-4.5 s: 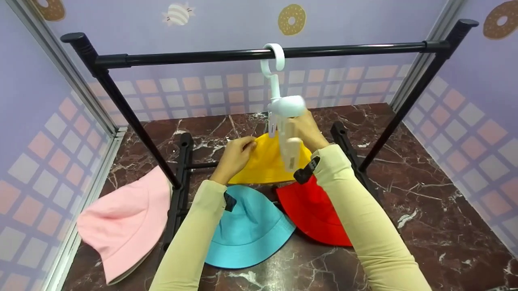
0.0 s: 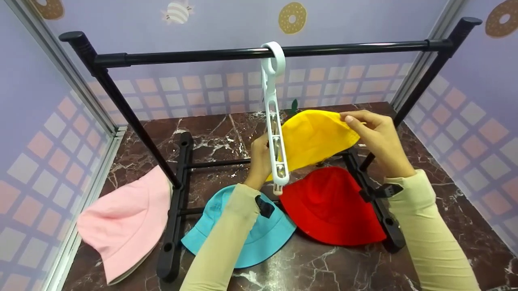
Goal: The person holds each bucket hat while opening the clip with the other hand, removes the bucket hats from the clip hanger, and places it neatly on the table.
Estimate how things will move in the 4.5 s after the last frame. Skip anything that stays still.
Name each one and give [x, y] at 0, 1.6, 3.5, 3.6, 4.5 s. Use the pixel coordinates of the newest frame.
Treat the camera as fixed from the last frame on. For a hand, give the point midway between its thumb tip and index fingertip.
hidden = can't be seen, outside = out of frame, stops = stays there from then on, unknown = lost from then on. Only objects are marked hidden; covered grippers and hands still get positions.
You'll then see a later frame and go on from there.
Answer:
yellow bucket hat: [312, 139] [344, 158] hidden hidden [241, 126]
left hand: [276, 138] [310, 146] unknown
right hand: [340, 114] [360, 110] [374, 117] [373, 117] [362, 121]

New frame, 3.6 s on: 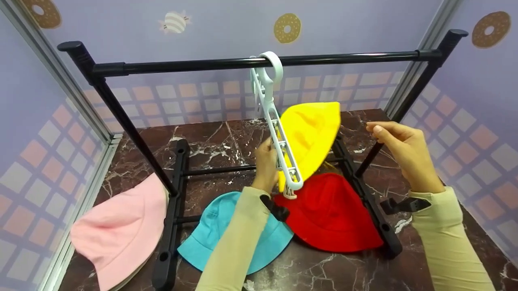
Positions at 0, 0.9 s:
right hand: [367, 124] [356, 128]

